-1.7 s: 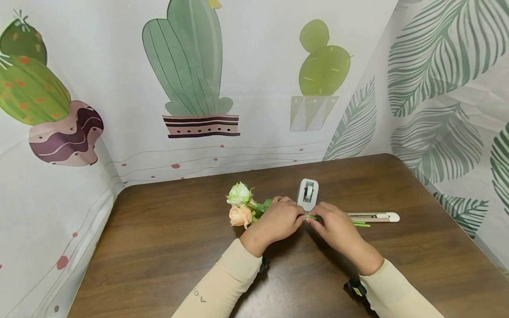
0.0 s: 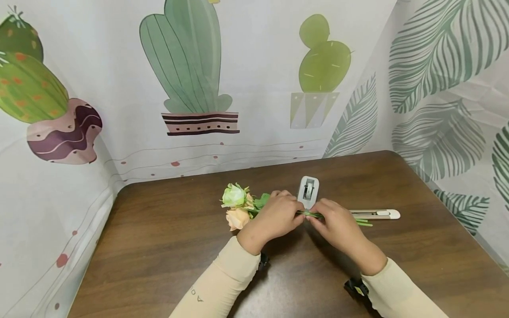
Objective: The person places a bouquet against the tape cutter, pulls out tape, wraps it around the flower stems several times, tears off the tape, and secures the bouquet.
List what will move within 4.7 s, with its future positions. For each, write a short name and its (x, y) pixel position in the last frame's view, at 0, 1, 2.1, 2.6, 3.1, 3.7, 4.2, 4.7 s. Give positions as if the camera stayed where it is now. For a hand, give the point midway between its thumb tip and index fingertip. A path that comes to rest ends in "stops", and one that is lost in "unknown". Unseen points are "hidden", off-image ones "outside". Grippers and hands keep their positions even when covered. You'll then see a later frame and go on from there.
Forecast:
left hand: (296, 215) (298, 215) (296, 223) (296, 227) (293, 229) (293, 233) stops
right hand: (303, 216) (305, 216) (304, 224) (303, 229) (301, 220) (304, 210) stops

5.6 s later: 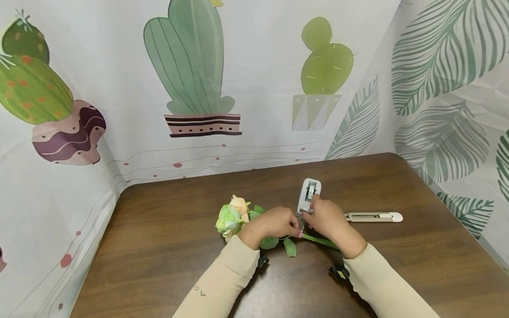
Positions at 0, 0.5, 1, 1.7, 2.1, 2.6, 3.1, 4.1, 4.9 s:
bouquet of peach and green roses: (254, 216) (253, 217) (253, 216) (254, 217) (253, 217) (253, 217) (254, 217) (252, 215) (241, 213)
left hand: (293, 236) (293, 236) (293, 236) (293, 235) (293, 235) (293, 236) (293, 235) (293, 236) (280, 225)
right hand: (302, 211) (303, 211) (303, 211) (303, 212) (303, 211) (304, 212) (304, 212) (300, 208) (288, 222)

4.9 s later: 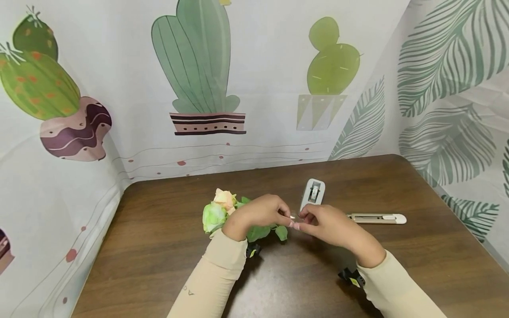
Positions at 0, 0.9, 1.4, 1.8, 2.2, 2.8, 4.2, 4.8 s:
bouquet of peach and green roses: (245, 212) (236, 199) (239, 182) (252, 160) (253, 146) (252, 141) (249, 141) (249, 138)
left hand: (284, 225) (279, 205) (270, 174) (270, 187) (274, 183) (267, 175) stops
right hand: (292, 222) (290, 220) (289, 213) (288, 198) (283, 189) (271, 191) stops

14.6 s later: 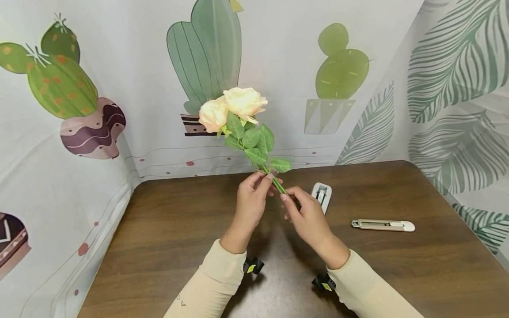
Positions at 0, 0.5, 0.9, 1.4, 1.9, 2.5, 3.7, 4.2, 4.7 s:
bouquet of peach and green roses: (250, 139) (251, 140) (251, 139) (249, 139) (245, 141) (240, 145) (240, 146) (244, 145) (245, 145)

